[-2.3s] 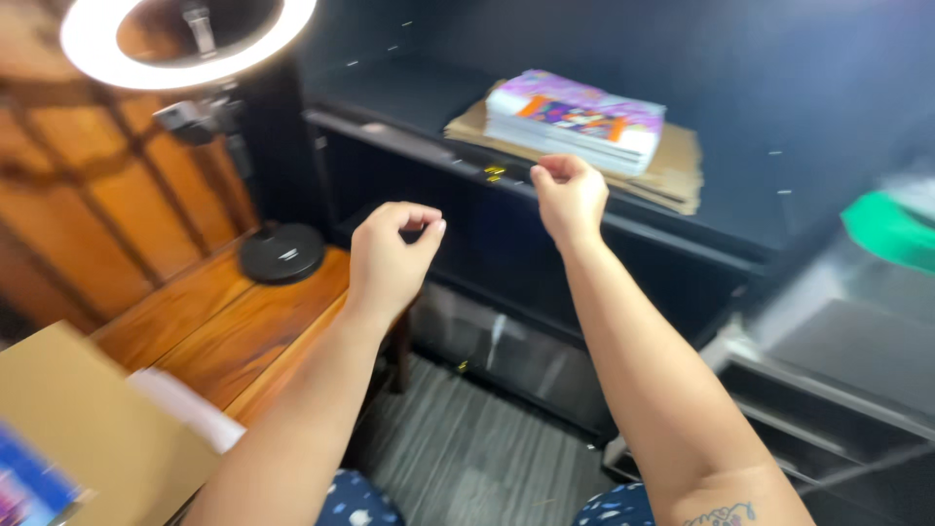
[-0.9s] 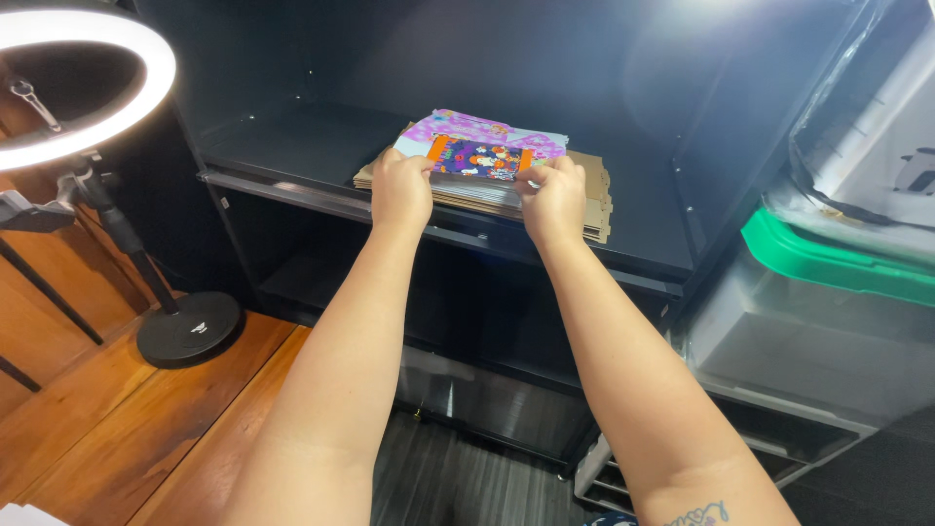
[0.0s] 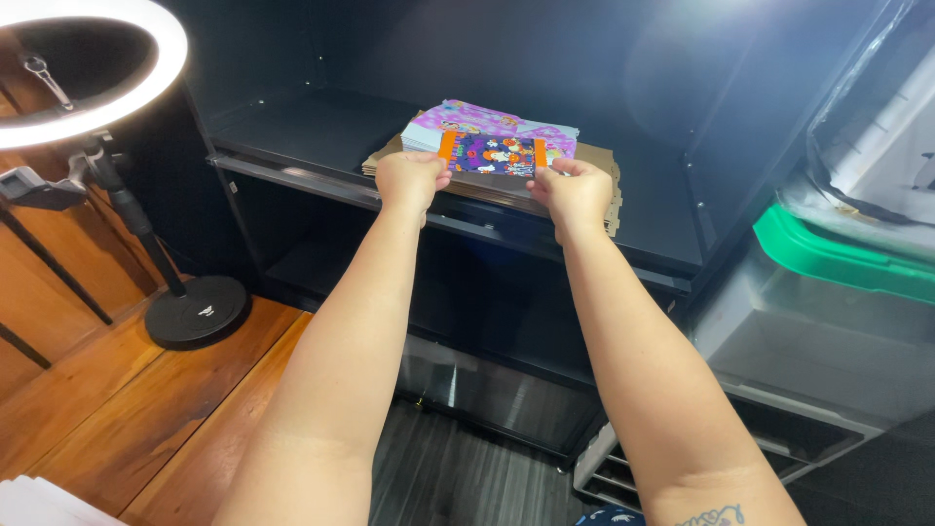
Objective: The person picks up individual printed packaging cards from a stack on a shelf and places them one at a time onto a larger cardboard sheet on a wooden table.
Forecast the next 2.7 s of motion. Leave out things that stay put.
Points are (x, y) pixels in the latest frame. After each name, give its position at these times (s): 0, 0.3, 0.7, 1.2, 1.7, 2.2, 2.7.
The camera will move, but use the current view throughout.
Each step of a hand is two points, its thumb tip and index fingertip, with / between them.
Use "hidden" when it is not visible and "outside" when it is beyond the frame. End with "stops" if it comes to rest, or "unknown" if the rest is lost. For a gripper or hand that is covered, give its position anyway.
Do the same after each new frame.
purple and orange Halloween treat bag: (492, 155) (492, 157) (465, 172) (309, 219) outside outside outside
left hand: (450, 165)/(439, 159) (447, 166)/(436, 159) (416, 189)/(408, 181) (243, 262)/(234, 248) outside outside outside
right hand: (537, 168)/(555, 166) (536, 170)/(551, 168) (519, 201)/(527, 193) (385, 250)/(395, 234) (30, 456)/(43, 421) outside outside

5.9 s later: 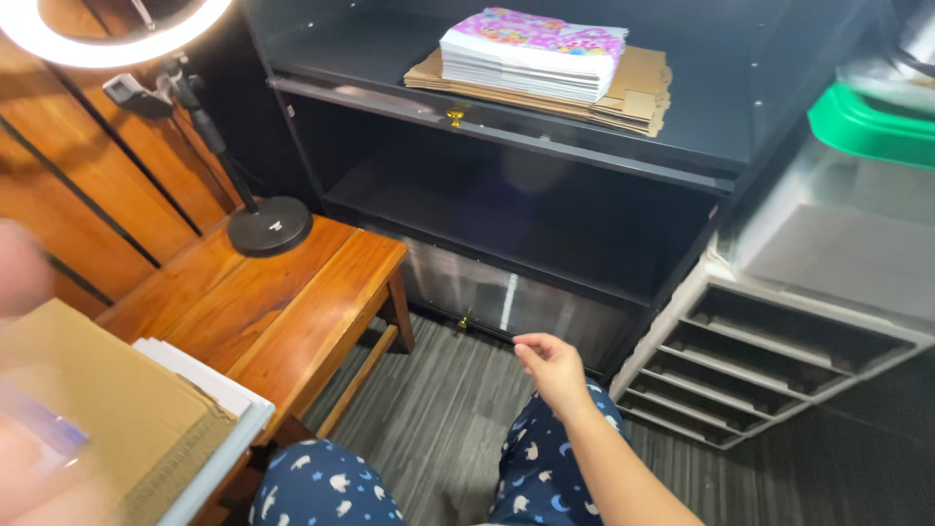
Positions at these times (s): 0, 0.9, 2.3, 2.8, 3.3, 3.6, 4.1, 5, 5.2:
pink princess flat gift box card: (533, 38) (533, 38) (535, 35) (538, 45) (500, 56) (377, 83) (295, 239) (299, 312) (297, 312)
left hand: outside/(32, 318) (459, 67)/(442, 51) (454, 54)/(460, 46) (463, 64)/(447, 67) (419, 93)/(409, 70) (310, 170)/(277, 146) (295, 337)/(257, 331) (325, 391)/(292, 394) (326, 388)/(294, 392)
right hand: (519, 357)/(518, 348) (613, 51)/(637, 43) (620, 68)/(631, 63) (621, 94)/(640, 83) (592, 110)/(607, 95) (498, 137)/(506, 110) (399, 222)/(399, 206) (388, 292)/(387, 279) (387, 294)/(387, 281)

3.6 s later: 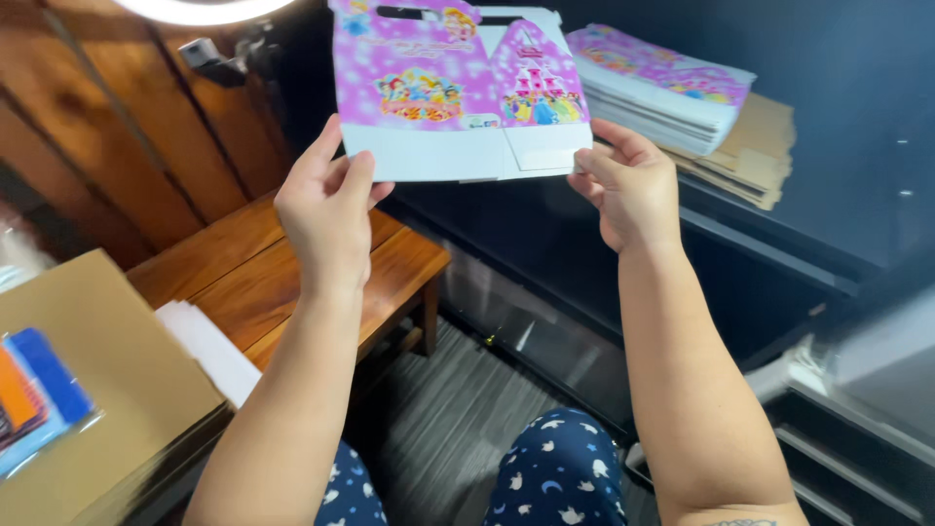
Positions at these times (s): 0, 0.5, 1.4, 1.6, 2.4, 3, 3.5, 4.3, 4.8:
pink princess flat gift box card: (460, 91) (337, 237) (327, 306) (324, 305) (326, 268) stops
left hand: (369, 165)/(340, 132) (320, 326)/(285, 312) (339, 381)/(308, 375) (340, 379)/(310, 373) (342, 378)/(312, 363) (447, 245)/(447, 234) (545, 54)/(530, 44) (585, 57)/(555, 48) (563, 62)/(558, 49)
right hand: (578, 163)/(594, 133) (450, 228)/(454, 210) (423, 293)/(425, 279) (422, 294)/(425, 281) (441, 275)/(444, 275) (640, 180)/(639, 173) (764, 94)/(775, 95) (713, 100)/(755, 110) (727, 107)/(746, 113)

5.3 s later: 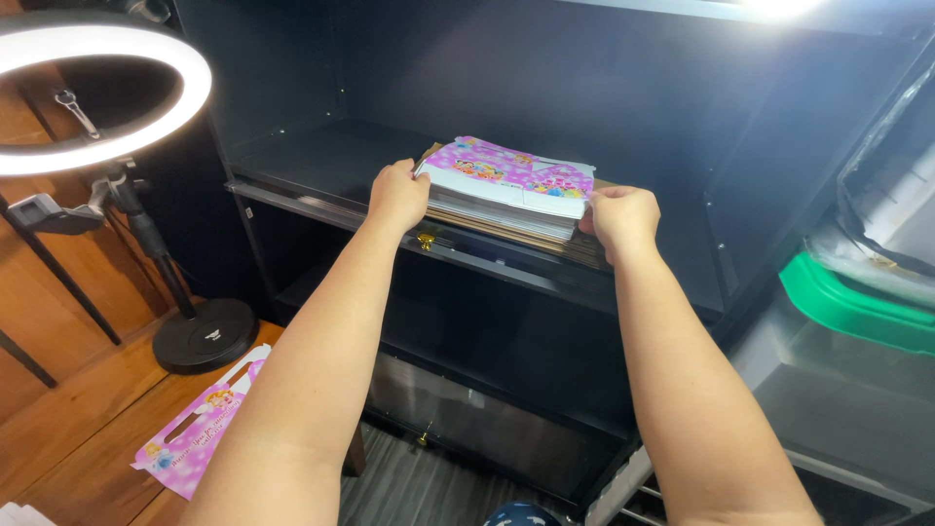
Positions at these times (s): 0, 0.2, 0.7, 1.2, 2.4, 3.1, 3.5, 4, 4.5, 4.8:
pink princess flat gift box card: (507, 174) (508, 175) (508, 173) (505, 178) (285, 265) (251, 401) (250, 420) (250, 438) stops
left hand: (435, 180)/(424, 171) (428, 172)/(426, 168) (429, 164)/(427, 159) (426, 179)/(413, 169) (189, 387)/(142, 340) (201, 504)/(164, 492) (211, 509)/(176, 508) (215, 521)/(183, 521) (223, 524)/(189, 518) (224, 525)/(191, 517)
right hand: (596, 203)/(593, 203) (598, 206)/(589, 200) (593, 202)/(587, 200) (579, 212)/(598, 210) (409, 297)/(417, 266) (331, 383)/(325, 359) (322, 394)/(313, 373) (316, 401)/(308, 386) stops

